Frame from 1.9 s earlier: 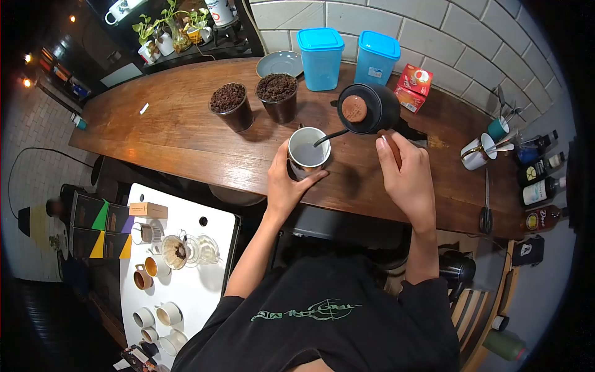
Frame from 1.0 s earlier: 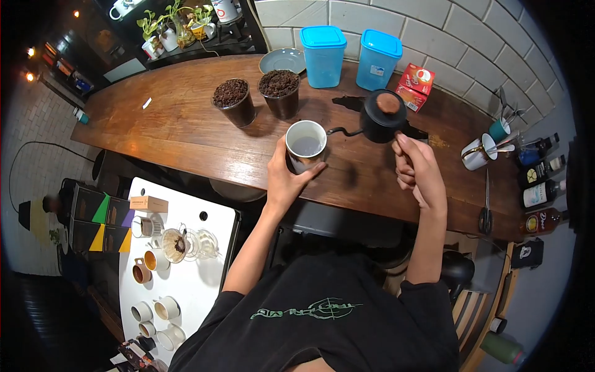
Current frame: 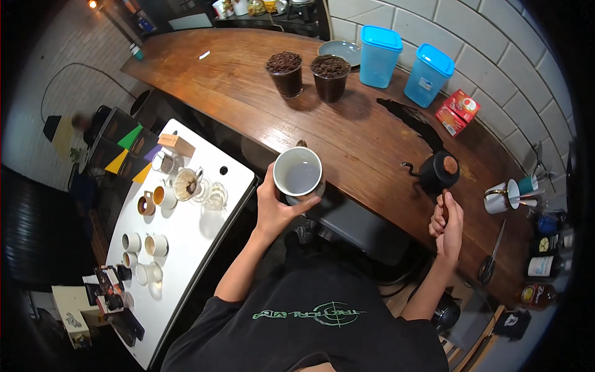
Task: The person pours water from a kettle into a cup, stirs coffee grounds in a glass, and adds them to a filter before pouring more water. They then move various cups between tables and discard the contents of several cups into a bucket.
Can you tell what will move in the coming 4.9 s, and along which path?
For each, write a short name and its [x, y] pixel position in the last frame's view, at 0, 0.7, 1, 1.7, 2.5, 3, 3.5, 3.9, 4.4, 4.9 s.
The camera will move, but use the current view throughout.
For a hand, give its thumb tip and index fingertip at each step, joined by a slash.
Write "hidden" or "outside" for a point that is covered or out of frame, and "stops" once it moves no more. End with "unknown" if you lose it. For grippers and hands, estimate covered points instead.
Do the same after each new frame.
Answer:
pale mug with gold handle: [298, 174] [263, 217] [249, 237] [192, 260] [190, 253] [191, 254] [188, 256] [155, 251] [118, 227] [130, 222]
left hand: [319, 197]/[293, 161] [279, 235]/[254, 200] [258, 260]/[240, 220] [195, 280]/[176, 244] [194, 269]/[175, 240] [195, 266]/[180, 239] [196, 266]/[182, 237] [165, 262]/[147, 236] [125, 231]/[109, 220] [134, 224]/[120, 217]
right hand: [451, 191]/[442, 202] [482, 215]/[469, 222] [246, 279]/[264, 232] [187, 276]/[189, 245] [184, 268]/[184, 239] [182, 269]/[184, 238] [181, 269]/[180, 242] [161, 275]/[158, 242] [163, 275]/[160, 251] [165, 271]/[164, 249]

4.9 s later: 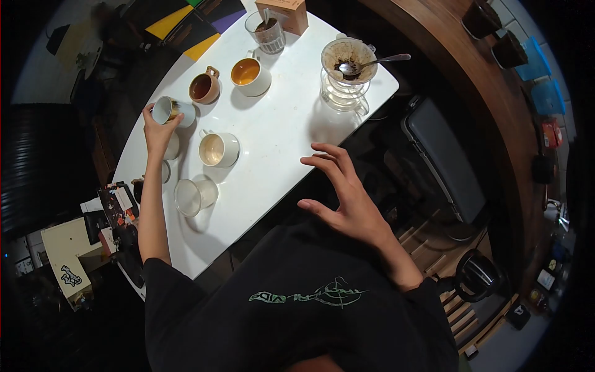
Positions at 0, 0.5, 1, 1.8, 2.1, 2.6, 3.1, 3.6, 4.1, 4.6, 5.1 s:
empty clear glass: [195, 195] [195, 195] [195, 195] [195, 195] [195, 195] [193, 196] [204, 186] [218, 162] stops
cream mug: [218, 149] [218, 149] [218, 149] [218, 149] [218, 149] [216, 150] [242, 139] [250, 137] stops
white mug with orange interior: [250, 76] [250, 76] [250, 76] [250, 76] [250, 76] [250, 76] [250, 76] [250, 76] [260, 78] [270, 85] [270, 85]
left hand: [182, 114]/[155, 104] [186, 114]/[162, 103] [143, 119]/[115, 103] [222, 243]/[207, 242] [210, 221]/[180, 224] [212, 201]/[188, 192] [226, 194]/[203, 180] [241, 176]/[209, 160] [230, 212]/[194, 193] [240, 219]/[243, 219] [334, 136]/[299, 96]
right hand: [302, 206]/[306, 161] [305, 201]/[310, 158] [317, 195]/[325, 158] [346, 232]/[349, 231] [306, 227]/[302, 215] [214, 177]/[216, 134] [235, 161]/[245, 124] [247, 102]/[269, 65] [250, 95]/[267, 61] [278, 132]/[293, 105] [389, 140]/[383, 132]

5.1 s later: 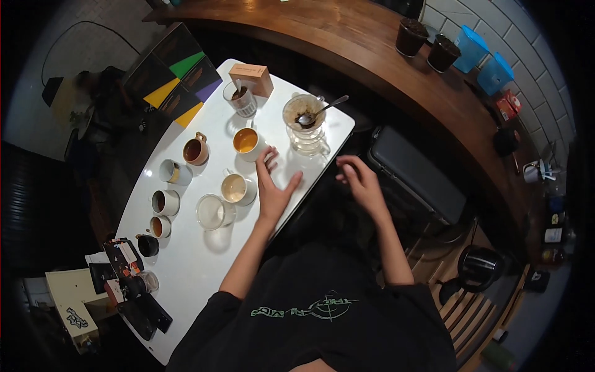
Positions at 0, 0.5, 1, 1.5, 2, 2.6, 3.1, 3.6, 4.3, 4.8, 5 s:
black gooseneck kettle: [506, 141] [506, 141] [506, 141] [506, 141] [506, 141] [506, 141] [506, 141] [506, 141] [523, 125] [529, 79] [526, 75]
glass carafe with coffee dripper: [305, 124] [303, 122] [302, 126] [314, 116] [439, 88] [485, 93] [478, 86] stops
left hand: [301, 174]/[270, 148] [319, 140]/[290, 119] [315, 141]/[304, 130] [327, 136]/[313, 122] [446, 114]/[435, 90] [491, 111]/[484, 90] [484, 107]/[475, 80] [483, 111]/[467, 75] [484, 108]/[465, 73] stops
right hand: [346, 168]/[340, 162] [327, 143]/[324, 150] [326, 145]/[323, 156] [338, 141]/[338, 154] [460, 129]/[453, 145] [493, 125]/[487, 133] [488, 119]/[482, 126] [535, 150]/[533, 154] [535, 135]/[530, 146] [543, 88]/[539, 102] [539, 84]/[536, 100]

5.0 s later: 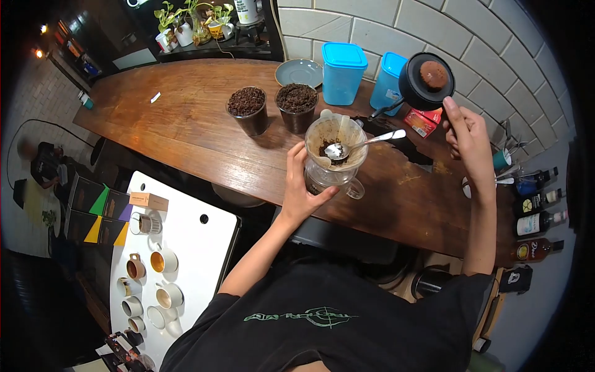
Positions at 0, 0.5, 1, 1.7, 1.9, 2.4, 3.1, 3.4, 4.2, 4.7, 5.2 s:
black gooseneck kettle: [426, 83] [399, 75] [391, 74] [403, 79] [402, 85] [401, 84] [404, 86] [385, 83] [399, 82] [404, 77] [380, 67]
right hand: [448, 99]/[446, 127] [417, 94]/[424, 115] [418, 87]/[419, 118] [439, 90]/[429, 107] [441, 94]/[428, 116] [439, 95]/[428, 115] [439, 96]/[429, 115] [426, 91]/[414, 110] [433, 90]/[425, 112] [439, 87]/[432, 107] [414, 72]/[410, 96]

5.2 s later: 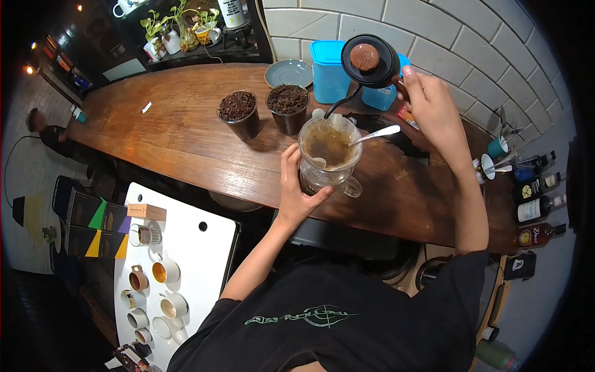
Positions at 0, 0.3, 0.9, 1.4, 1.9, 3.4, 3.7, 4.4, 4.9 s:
black gooseneck kettle: [370, 62] [372, 65] [408, 90] [436, 159] [421, 179] [417, 168] stops
right hand: [405, 66]/[402, 90] [409, 68]/[403, 94] [446, 94]/[440, 120] [463, 174]/[453, 192] [444, 190]/[436, 206] [244, 360]/[225, 348] [233, 368]/[227, 363] outside outside

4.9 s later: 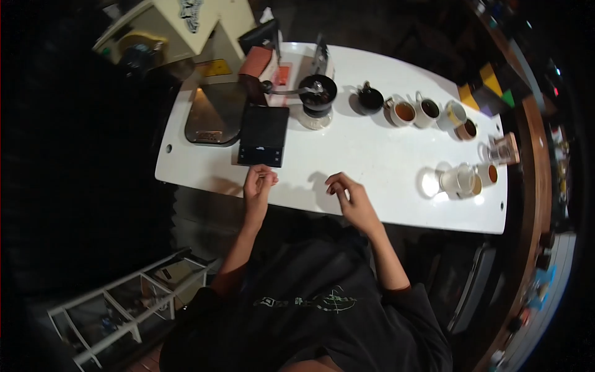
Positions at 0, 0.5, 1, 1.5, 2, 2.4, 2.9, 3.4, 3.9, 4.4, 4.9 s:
ribbed glass of coffee grounds: [498, 152] [498, 152] [498, 152] [501, 145] [540, 184] [517, 246] [519, 277] [533, 282] stops
small metal spoon: hidden hidden [520, 159] [513, 151] [552, 192] [537, 252] [545, 292] hidden hidden hidden hidden
left hand: [270, 173]/[272, 171] [380, 212]/[380, 212] [471, 231]/[469, 230] [486, 229]/[480, 230] [509, 246]/[506, 230] [517, 269]/[534, 236] [520, 297]/[539, 271] [532, 302]/[549, 281] stops
right hand: [338, 186]/[333, 187] [434, 235]/[434, 229] [513, 163]/[523, 164] [504, 150]/[516, 152] [544, 188]/[553, 190] [531, 258]/[544, 247] [543, 295]/[546, 288] unknown

